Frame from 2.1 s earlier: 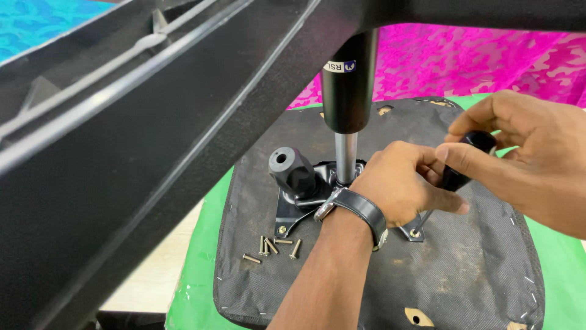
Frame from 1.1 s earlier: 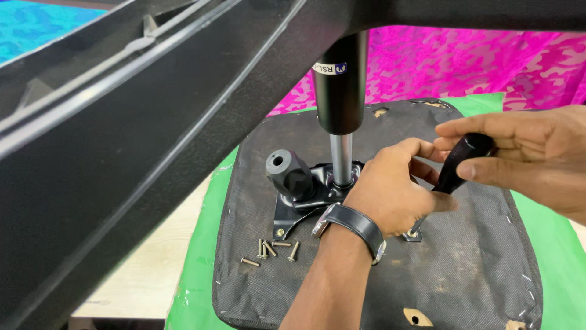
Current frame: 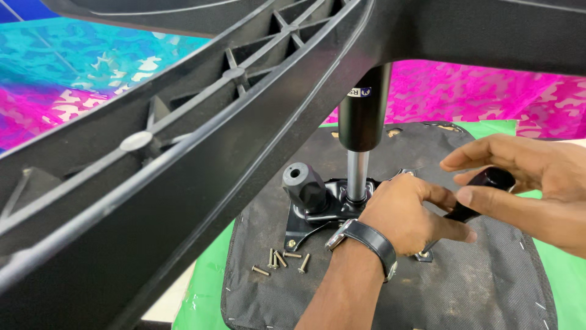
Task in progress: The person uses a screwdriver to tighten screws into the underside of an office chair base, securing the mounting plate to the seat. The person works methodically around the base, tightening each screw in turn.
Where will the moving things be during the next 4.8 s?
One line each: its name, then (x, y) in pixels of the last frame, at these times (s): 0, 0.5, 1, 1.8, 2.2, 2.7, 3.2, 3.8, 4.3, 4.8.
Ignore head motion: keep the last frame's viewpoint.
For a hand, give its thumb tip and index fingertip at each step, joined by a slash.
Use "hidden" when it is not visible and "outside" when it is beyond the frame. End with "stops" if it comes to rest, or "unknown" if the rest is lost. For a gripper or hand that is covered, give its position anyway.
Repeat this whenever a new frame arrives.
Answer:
black-handled screwdriver: (465, 209) (468, 216) (452, 205) (469, 212) (461, 211) (469, 221) (466, 212) (464, 210) (474, 211) (443, 206)
left hand: (470, 247)/(453, 216) (476, 251)/(443, 224) (456, 242)/(446, 207) (465, 244)/(470, 224) (460, 245)/(460, 221) (477, 249)/(457, 224) (455, 241)/(464, 221) (465, 246)/(467, 222) (472, 242)/(464, 216) (425, 231)/(419, 203)
right hand: (463, 197)/(459, 172) (460, 204)/(489, 204) (451, 199)/(438, 165) (470, 221)/(453, 190) (462, 211)/(489, 199) (469, 190)/(520, 213) (478, 219)/(458, 190) (457, 209)/(502, 198) (467, 209)/(500, 202) (441, 198)/(451, 175)

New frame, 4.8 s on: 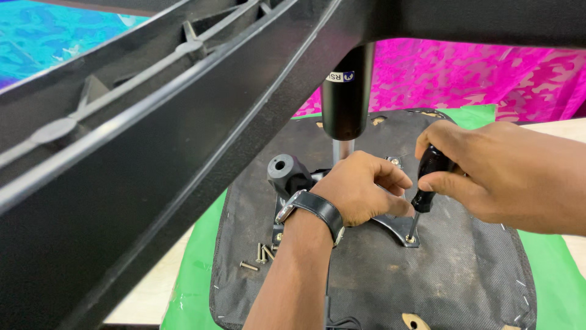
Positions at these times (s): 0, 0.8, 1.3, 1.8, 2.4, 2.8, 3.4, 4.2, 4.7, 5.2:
black-handled screwdriver: (425, 190) (451, 197) (451, 196) (442, 189) (436, 191) (428, 190) (431, 194) (435, 194) (426, 195) (421, 185)
left hand: (409, 215)/(403, 189) (402, 231)/(407, 212) (408, 245)/(416, 240) (412, 246)/(410, 240) (411, 243)/(405, 240) (401, 244)/(404, 235) (440, 226)/(434, 218) (425, 213)/(427, 197) (421, 226)/(413, 214) (436, 209)/(409, 196)
right hand: (423, 182)/(433, 159) (451, 170)/(503, 187) (448, 173)/(504, 191) (442, 178)/(462, 159) (440, 181)/(452, 165) (422, 164)/(441, 161) (430, 188)/(405, 163) (423, 170)/(448, 174) (427, 198)/(407, 187) (410, 152)/(465, 169)

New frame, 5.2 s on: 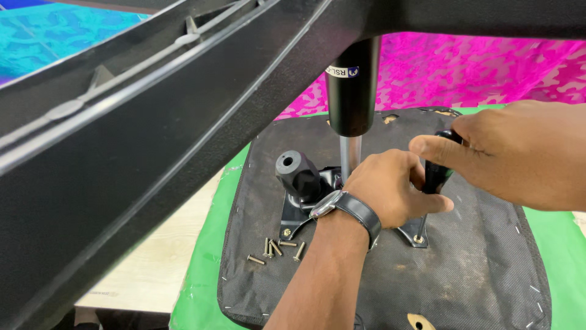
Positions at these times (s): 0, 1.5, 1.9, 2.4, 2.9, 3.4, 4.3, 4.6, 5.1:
black-handled screwdriver: (434, 183) (445, 193) (447, 190) (445, 192) (445, 191) (444, 190) (448, 188) (447, 185) (438, 186)
left hand: (450, 209)/(422, 195) (452, 229)/(424, 210) (453, 219)/(428, 201) (439, 219)/(434, 208) (456, 227)/(437, 199) (444, 219)/(430, 205) (448, 218)/(442, 200) (451, 220)/(423, 197) (449, 221)/(439, 203)
right hand: (423, 150)/(481, 169) (442, 189)/(432, 179) (438, 166)/(463, 164) (443, 178)/(457, 162) (445, 166)/(459, 171) (431, 168)/(453, 151) (458, 172)/(431, 145) (432, 151)/(474, 179) (435, 166)/(436, 121)

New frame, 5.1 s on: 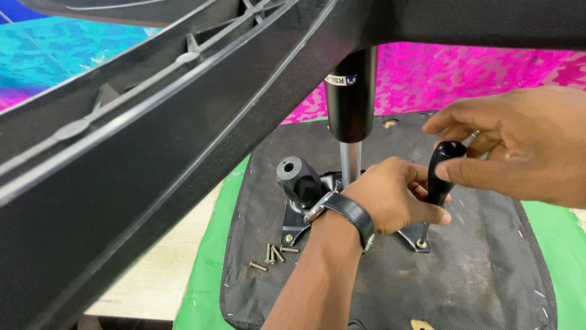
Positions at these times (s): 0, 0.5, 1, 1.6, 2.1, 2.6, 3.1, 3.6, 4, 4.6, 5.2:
black-handled screwdriver: (438, 189) (442, 191) (455, 196) (452, 193) (452, 191) (452, 194) (449, 191) (450, 190) (451, 192) (448, 195) (450, 188)
left hand: (450, 223)/(439, 206) (449, 238)/(416, 208) (455, 237)/(444, 217) (448, 223)/(450, 207) (463, 234)/(430, 208) (446, 229)/(449, 208) (448, 232)/(444, 207) (456, 227)/(431, 207) (434, 224)/(450, 197) (455, 239)/(437, 209) (453, 224)/(435, 199)
right hand: (434, 168)/(434, 124) (430, 159)/(472, 176) (453, 191)/(467, 159) (481, 181)/(434, 184) (438, 165)/(472, 177) (453, 186)/(435, 158) (455, 164)/(454, 155) (441, 170)/(458, 173) (464, 174)/(462, 158) (440, 177)/(463, 182) (435, 172)/(466, 171)

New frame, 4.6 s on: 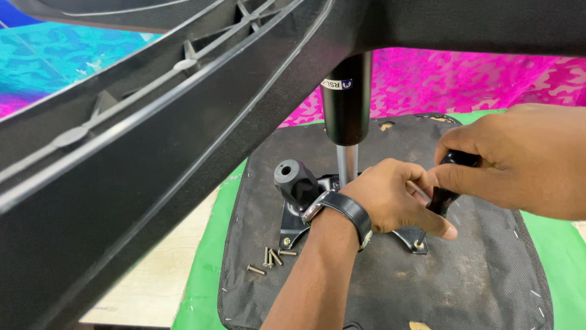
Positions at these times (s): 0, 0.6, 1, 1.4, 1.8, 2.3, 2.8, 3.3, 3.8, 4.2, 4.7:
left hand: (451, 239)/(434, 209) (450, 224)/(431, 199) (451, 222)/(449, 190) (451, 225)/(446, 205) (459, 227)/(430, 199) (453, 228)/(450, 210) (457, 236)/(429, 207) (430, 224)/(439, 202) (454, 225)/(430, 203) (433, 222)/(446, 200) (457, 236)/(433, 215)
right hand: (436, 177)/(459, 182) (431, 172)/(462, 171) (445, 156)/(462, 162) (437, 177)/(439, 147) (430, 155)/(463, 171) (458, 191)/(437, 151) (424, 171)/(462, 184) (464, 186)/(416, 156) (432, 161)/(455, 177) (461, 174)/(447, 158) (439, 164)/(473, 175)

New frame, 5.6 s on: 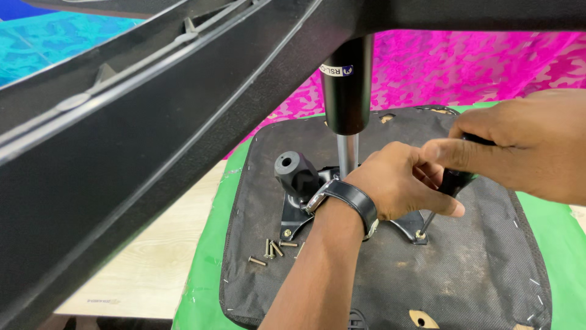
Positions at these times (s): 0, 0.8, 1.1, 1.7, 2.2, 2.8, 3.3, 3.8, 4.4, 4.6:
black-handled screwdriver: (451, 182) (450, 188) (447, 186) (449, 186) (450, 182) (454, 176) (451, 182) (448, 186) (456, 184) (447, 195)
left hand: (462, 217)/(443, 197) (447, 223)/(450, 204) (440, 223)/(442, 203) (405, 235)/(416, 216) (402, 234)/(414, 220) (408, 240)/(417, 212) (408, 243)/(416, 217) (407, 247)/(417, 224) (398, 239)/(412, 215) (400, 239)/(411, 216)
right hand: (436, 155)/(465, 161) (485, 171)/(444, 155) (477, 170)/(446, 150) (480, 168)/(455, 144) (484, 167)/(458, 143) (476, 157)/(456, 133) (486, 165)/(460, 142) (483, 170)/(459, 151) (487, 169)/(463, 144) (476, 181)/(452, 160)

